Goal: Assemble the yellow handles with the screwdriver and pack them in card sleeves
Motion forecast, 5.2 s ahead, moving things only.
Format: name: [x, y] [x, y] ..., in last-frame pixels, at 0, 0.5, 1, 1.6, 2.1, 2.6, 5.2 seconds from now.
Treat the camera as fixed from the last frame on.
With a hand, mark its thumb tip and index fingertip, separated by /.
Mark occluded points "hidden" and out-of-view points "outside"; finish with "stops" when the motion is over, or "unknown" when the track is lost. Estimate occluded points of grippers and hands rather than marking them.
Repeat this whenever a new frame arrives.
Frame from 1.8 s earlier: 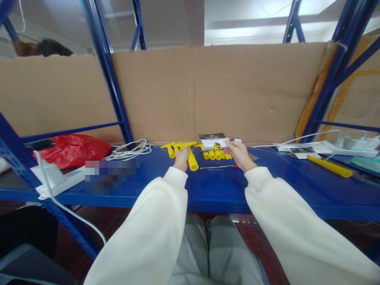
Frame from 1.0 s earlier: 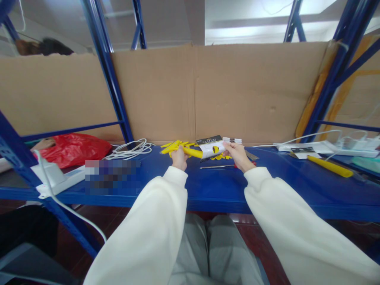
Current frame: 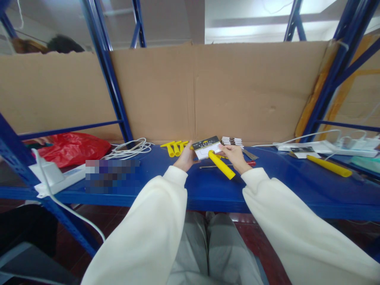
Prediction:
assembled yellow scraper: [219, 163] [224, 163] [221, 164] [221, 165] [223, 168] [226, 166] [317, 159]
black and white card sleeve: [207, 147] [209, 149] [207, 150] [201, 151] [203, 151] [207, 144] [300, 151]
left hand: [193, 140]/[201, 143] [198, 139]/[200, 142] [205, 151]/[202, 145] [198, 151]/[194, 145] [199, 152]/[197, 146] [195, 145]/[191, 141] [197, 151]/[197, 149]
right hand: [215, 144]/[217, 149] [216, 144]/[219, 150] [216, 144]/[220, 148] [207, 161]/[211, 153] [207, 162]/[206, 155] [211, 156]/[206, 150] [311, 156]/[314, 157]

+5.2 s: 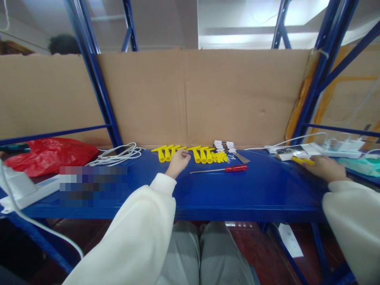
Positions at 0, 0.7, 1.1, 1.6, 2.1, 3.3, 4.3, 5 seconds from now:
assembled yellow scraper: [307, 162] [313, 167] stops
yellow T-shaped handle: [197, 154] [197, 154] [197, 154] [197, 154] hidden [197, 159] [181, 164] [182, 164]
left hand: [189, 156]/[189, 154] [183, 153]/[184, 152] [178, 150]/[180, 148] [175, 155]/[175, 151] unknown
right hand: [301, 159]/[305, 160] [248, 145]/[244, 147] [223, 148]/[217, 148] [221, 156]/[215, 154] [221, 160]/[215, 159] [216, 153]/[218, 157] [240, 156]/[243, 157] [240, 155]/[244, 157]

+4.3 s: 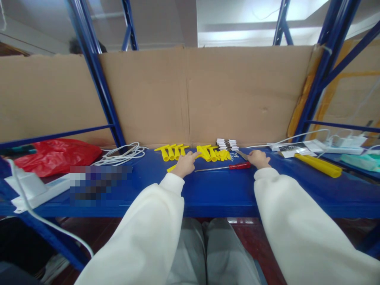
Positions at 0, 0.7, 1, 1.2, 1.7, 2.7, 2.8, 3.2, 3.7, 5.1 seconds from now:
yellow T-shaped handle: [185, 162] [186, 163] [187, 164] [187, 166] [188, 165] [189, 164] [191, 164] [191, 164] [193, 165] [189, 164]
metal scraper blade: [243, 155] [244, 155] [244, 150] [221, 146] [207, 153] [211, 157] [214, 159] [216, 159] [219, 160] [210, 153]
left hand: [192, 161]/[200, 153] [194, 163]/[202, 156] [196, 163]/[202, 157] [199, 163]/[203, 158] [200, 161]/[205, 156] [198, 163]/[211, 157] [199, 164]/[214, 158] [200, 165]/[215, 158] [203, 164]/[217, 157] [197, 160]/[208, 153]
right hand: [242, 154]/[245, 155] [243, 153]/[246, 154] [241, 147]/[243, 149] [225, 148]/[229, 149] [211, 160]/[213, 161] [210, 155]/[213, 157] [211, 153]/[215, 157] [212, 153]/[216, 157] [212, 151]/[216, 155] [211, 158]/[213, 160]

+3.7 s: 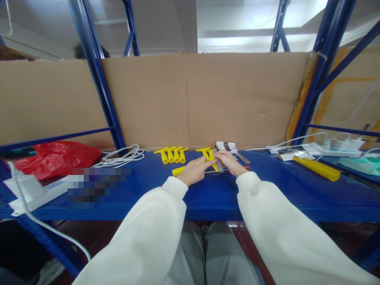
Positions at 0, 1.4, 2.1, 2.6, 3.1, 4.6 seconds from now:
metal scraper blade: [218, 163] [209, 156] [217, 163] [218, 163] [217, 163] [212, 159]
left hand: [202, 167]/[216, 159] [196, 163]/[207, 155] [202, 165]/[213, 159] [203, 167]/[215, 161] [202, 166]/[213, 161] [200, 164]/[210, 159]
right hand: [212, 154]/[215, 158] [210, 160]/[212, 163] [212, 152]/[214, 157] [211, 153]/[216, 159] [211, 152]/[217, 158] [209, 164]/[214, 167]

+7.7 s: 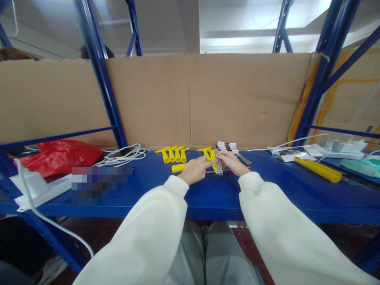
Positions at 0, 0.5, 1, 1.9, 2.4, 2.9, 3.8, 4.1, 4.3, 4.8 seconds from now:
yellow T-shaped handle: [192, 166] [192, 167] [184, 168] [186, 168] stops
metal scraper blade: [218, 164] [219, 164] [206, 161] [210, 164] [211, 165] [211, 165] [210, 165] [210, 165] [209, 164] [212, 166]
small yellow clamp plate: hidden hidden [228, 158] [221, 157] [222, 156] [224, 156] [220, 154] [217, 151] [215, 155] [209, 161]
left hand: [204, 165]/[216, 160] [205, 165]/[215, 160] [198, 164]/[203, 160] [201, 166]/[207, 163] [202, 167]/[208, 163] [202, 167]/[208, 163] [203, 168]/[207, 164] [203, 168]/[208, 163] [203, 168]/[207, 163] [202, 168]/[203, 160]
right hand: [214, 155]/[217, 159] [213, 154]/[217, 158] [234, 156]/[232, 155] [223, 159]/[222, 156] [224, 159]/[223, 157] [228, 159]/[227, 157] [218, 154]/[218, 152] [217, 150]/[216, 150] [215, 153]/[217, 154] [209, 159]/[212, 161]

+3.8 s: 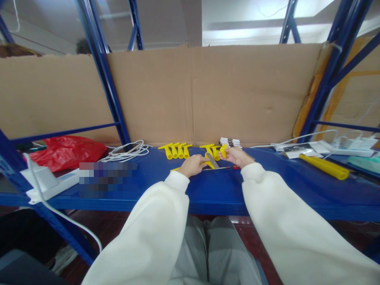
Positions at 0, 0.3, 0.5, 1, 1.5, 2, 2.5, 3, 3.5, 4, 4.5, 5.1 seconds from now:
small yellow clamp plate: [223, 150] [220, 147] [217, 151] [212, 157] [211, 159] [212, 159] [214, 160] [214, 160] [206, 154] hidden hidden hidden
left hand: [206, 164]/[210, 160] [206, 164]/[211, 159] [206, 164]/[210, 159] [205, 164]/[206, 156] [205, 165]/[207, 158] [206, 161]/[210, 158] [208, 161]/[213, 158] [208, 162]/[212, 155] [203, 157]/[209, 150] [201, 154]/[206, 147] stops
right hand: [221, 150]/[220, 148] [220, 146]/[219, 146] [218, 149]/[220, 150] [211, 156]/[215, 157] [211, 157]/[214, 159] [214, 150]/[217, 152] [211, 153]/[212, 156] [210, 152]/[213, 156] [233, 149]/[231, 152] [242, 156]/[236, 156] [242, 155]/[238, 157] [246, 156]/[245, 156]

